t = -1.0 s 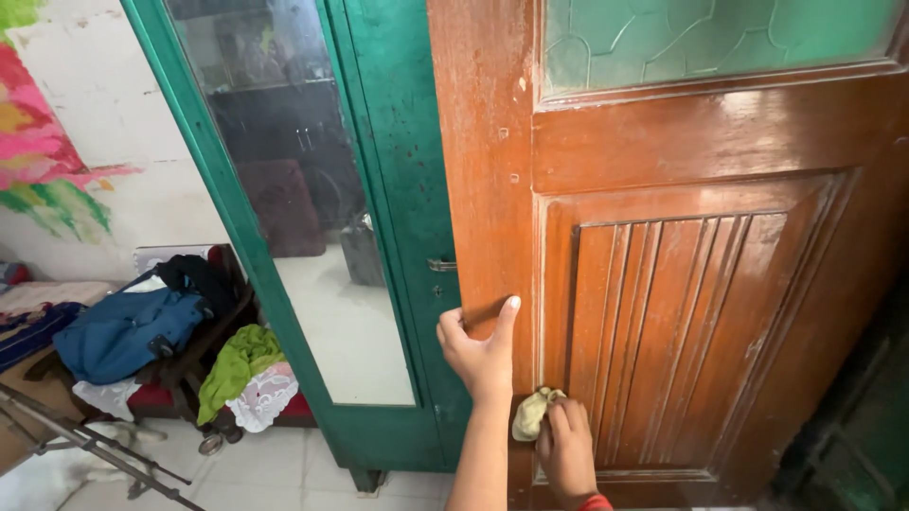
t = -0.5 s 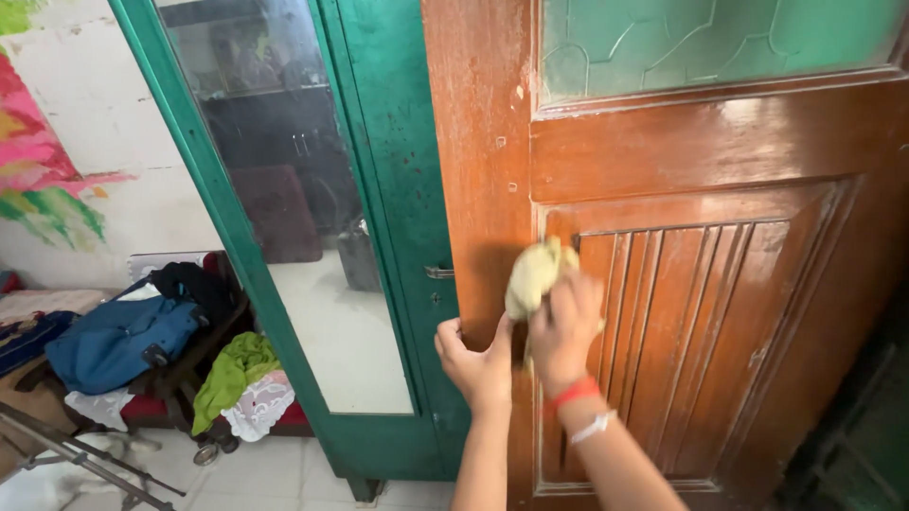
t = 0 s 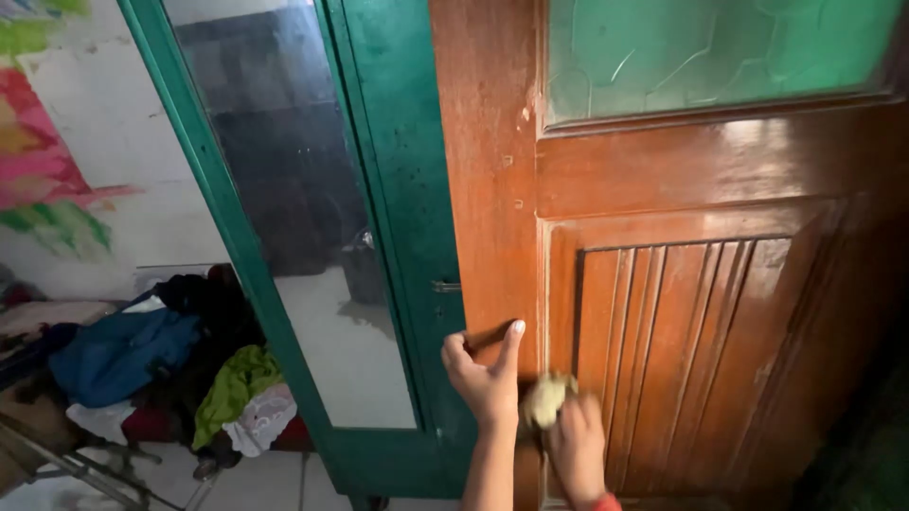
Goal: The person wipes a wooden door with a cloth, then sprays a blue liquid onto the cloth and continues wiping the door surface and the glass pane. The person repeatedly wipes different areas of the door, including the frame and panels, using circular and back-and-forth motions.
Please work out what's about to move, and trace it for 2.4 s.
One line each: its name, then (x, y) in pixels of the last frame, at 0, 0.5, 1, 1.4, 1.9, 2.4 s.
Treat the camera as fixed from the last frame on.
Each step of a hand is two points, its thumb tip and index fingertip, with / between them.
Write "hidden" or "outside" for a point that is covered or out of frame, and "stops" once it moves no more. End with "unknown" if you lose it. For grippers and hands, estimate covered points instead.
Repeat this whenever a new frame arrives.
pale yellow cloth: (547, 400) (548, 375) (504, 204) (534, 326) (506, 183) (554, 133)
left hand: (517, 323)/(477, 335) (518, 325)/(478, 335) (467, 328)/(476, 350) (469, 328)/(484, 346) (469, 327)/(481, 358) (470, 323)/(484, 356)
right hand: (559, 416)/(558, 400) (553, 388)/(558, 367) (519, 203)/(500, 177) (509, 351)/(502, 330) (501, 203)/(492, 192) (534, 150)/(529, 135)

